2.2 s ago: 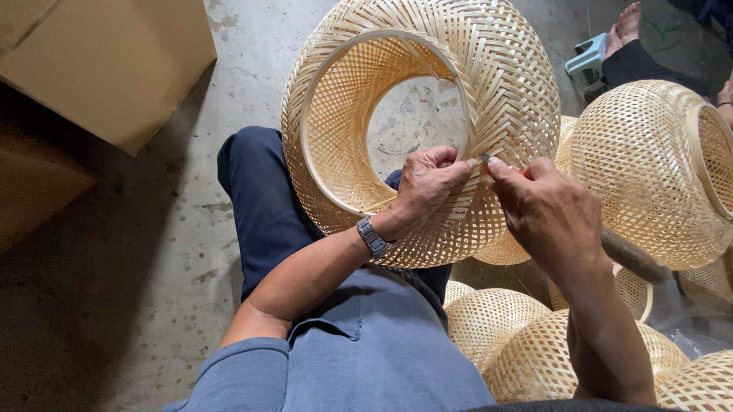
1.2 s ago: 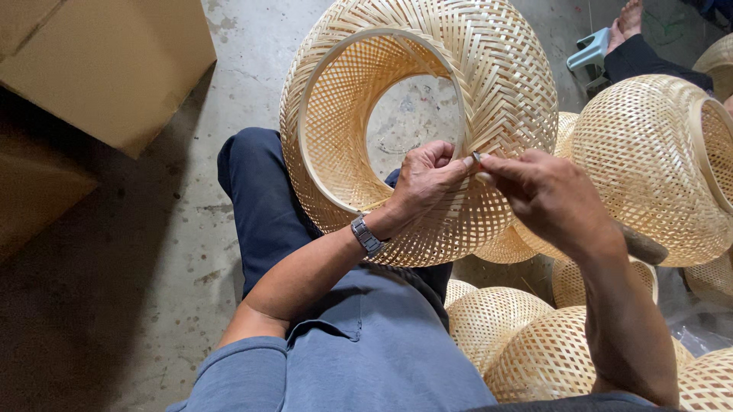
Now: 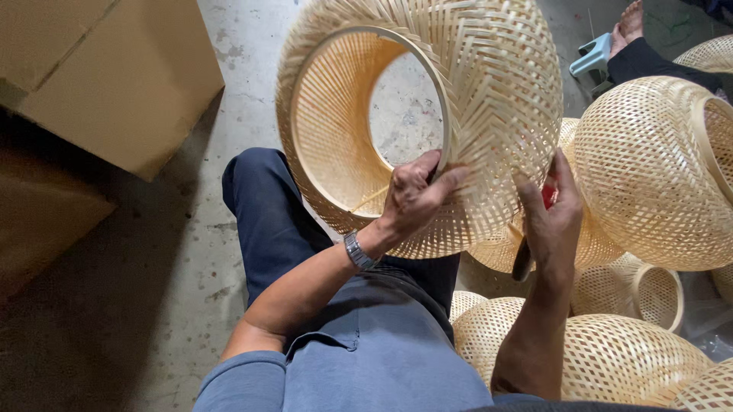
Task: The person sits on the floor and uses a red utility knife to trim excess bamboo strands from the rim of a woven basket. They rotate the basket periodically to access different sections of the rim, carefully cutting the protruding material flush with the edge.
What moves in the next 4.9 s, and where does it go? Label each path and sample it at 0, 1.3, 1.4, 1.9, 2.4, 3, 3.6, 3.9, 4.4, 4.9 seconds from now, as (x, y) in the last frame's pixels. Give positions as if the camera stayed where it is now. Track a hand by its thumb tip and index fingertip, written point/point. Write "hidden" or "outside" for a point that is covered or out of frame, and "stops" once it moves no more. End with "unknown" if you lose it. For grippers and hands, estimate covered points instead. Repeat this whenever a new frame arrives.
woven bamboo basket: (419, 121) (428, 133) (431, 134) (411, 130) (401, 126) (404, 121) (411, 140) stops
red knife with long dark handle: (542, 213) (567, 194) (566, 195) (522, 225) (494, 250) (508, 256) (513, 232) (527, 233) (535, 232) (526, 228)
left hand: (455, 171)/(460, 171) (430, 173)/(439, 153) (395, 122)/(413, 118) (423, 105)/(429, 87) (443, 156)/(438, 114) (450, 156)/(432, 108) (450, 191)/(446, 150) stops
right hand: (522, 179)/(549, 146) (532, 187)/(558, 134) (528, 188)/(561, 137) (485, 221)/(516, 180) (462, 242)/(490, 209) (528, 228)/(502, 212) (480, 217)/(499, 185) (473, 209)/(493, 193) (469, 209)/(492, 200) (471, 202)/(477, 195)

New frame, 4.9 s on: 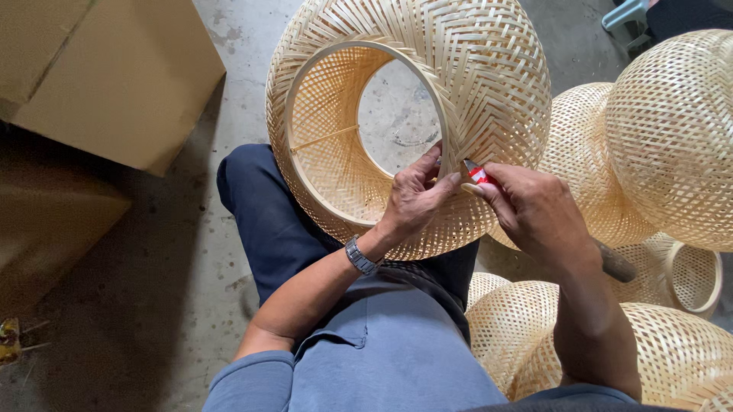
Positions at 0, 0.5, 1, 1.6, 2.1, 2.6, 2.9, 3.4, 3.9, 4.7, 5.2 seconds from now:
red knife with long dark handle: (538, 213) (548, 214) (559, 209) (577, 206) (543, 209) (576, 189) (564, 180) (554, 178) (553, 200) (593, 176) (539, 212)
left hand: (457, 177)/(452, 135) (457, 175)/(451, 135) (457, 175)/(455, 136) (456, 176)/(454, 139) (452, 169)/(452, 143) (453, 180)/(455, 153) (404, 141)/(411, 122) (403, 101)/(421, 98) (428, 126)/(447, 122) (432, 135)/(453, 130) (432, 113)/(451, 113)
right hand: (477, 188)/(484, 180) (472, 190)/(491, 185) (482, 190)/(490, 180) (504, 173)/(516, 183) (488, 182)/(502, 156) (545, 157)/(580, 134) (515, 160)/(558, 105) (537, 141)/(553, 113) (453, 168)/(468, 118) (559, 105)/(561, 71) (539, 164)/(541, 143)

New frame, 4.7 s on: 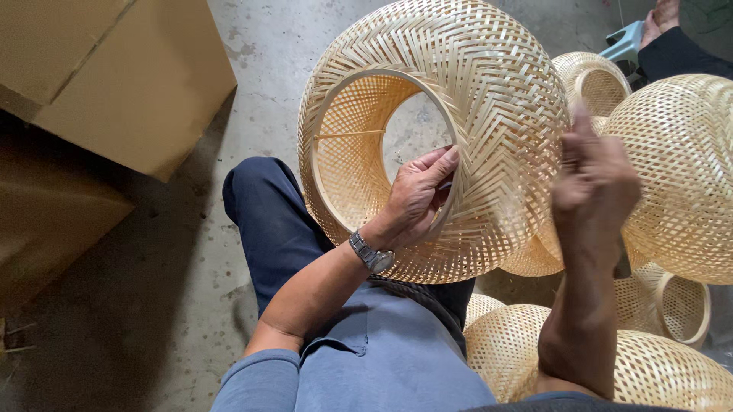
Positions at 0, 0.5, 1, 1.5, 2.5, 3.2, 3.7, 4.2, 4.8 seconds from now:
red knife with long dark handle: (601, 200) (545, 232) (549, 239) (555, 232) (545, 237) (551, 233) (560, 219) (552, 230) (585, 212)
left hand: (448, 153)/(467, 150) (448, 133)/(466, 134) (459, 174)/(456, 169) (461, 197)/(465, 189) (464, 198)/(464, 186) (463, 197)/(467, 188) (452, 183)/(457, 188) (459, 188)/(466, 174) (451, 170)/(468, 167)
right hand: (571, 134)/(575, 104) (547, 187)/(547, 167) (569, 200)/(559, 188) (501, 209)/(511, 183) (476, 211)/(487, 192) (480, 218)/(480, 193) (527, 206)/(542, 180) (530, 206)/(545, 172) (553, 188)/(581, 148)

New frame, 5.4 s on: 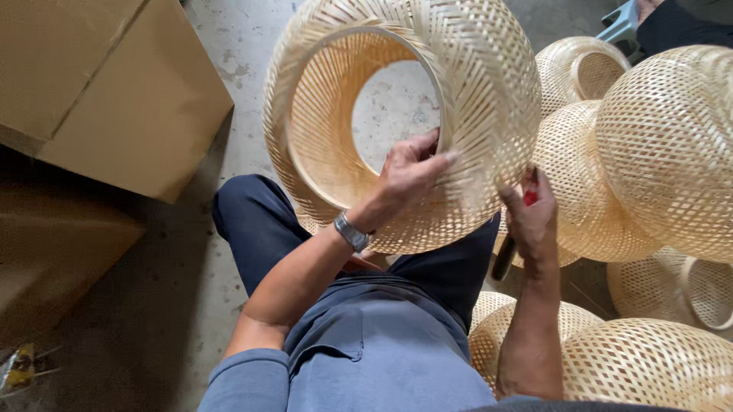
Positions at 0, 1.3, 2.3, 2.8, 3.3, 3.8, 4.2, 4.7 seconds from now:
woven bamboo basket: (402, 120) (401, 138) (398, 136) (398, 136) (399, 134) (401, 134) (404, 130) (397, 110)
red knife with long dark handle: (521, 220) (502, 231) (505, 218) (516, 220) (520, 204) (519, 221) (517, 230) (511, 240)
left hand: (450, 150)/(462, 140) (440, 178)/(449, 171) (443, 180)/(448, 175) (441, 180)/(449, 177) (439, 169)/(426, 190) (433, 165)/(430, 179) (440, 162)/(445, 166) (453, 196)/(454, 166)
right hand: (500, 186)/(514, 173) (491, 220)/(495, 199) (458, 197)/(460, 174) (456, 206)/(459, 181) (484, 186)/(512, 156) (481, 205)/(535, 162) (479, 213)/(528, 171) (494, 221)/(526, 188)

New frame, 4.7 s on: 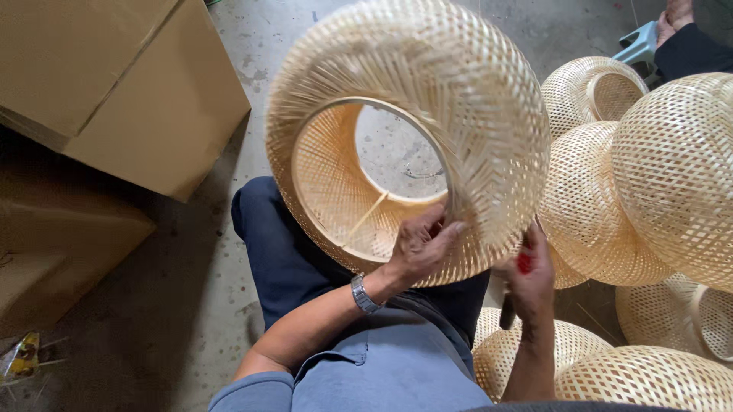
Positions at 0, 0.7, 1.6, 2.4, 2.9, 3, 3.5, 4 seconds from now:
woven bamboo basket: (409, 142) (406, 157) (402, 153) (377, 152) (375, 132) (373, 131) (368, 132) (376, 129)
red knife with long dark handle: (519, 275) (526, 238) (505, 276) (485, 272) (482, 261) (478, 257) (471, 254) (488, 254)
left hand: (460, 229)/(462, 200) (415, 175)/(419, 153) (462, 201)/(475, 197) (471, 184)/(477, 182) (456, 172)/(456, 175) (452, 169)/(451, 169) (442, 168)/(442, 169) (389, 117)/(404, 122)
right hand: (502, 255)/(535, 222) (482, 226)/(525, 181) (493, 245)/(499, 249) (485, 235)/(483, 246) (481, 227)/(481, 230) (477, 225)/(478, 225) (470, 225)/(470, 225) (494, 225)/(503, 196)

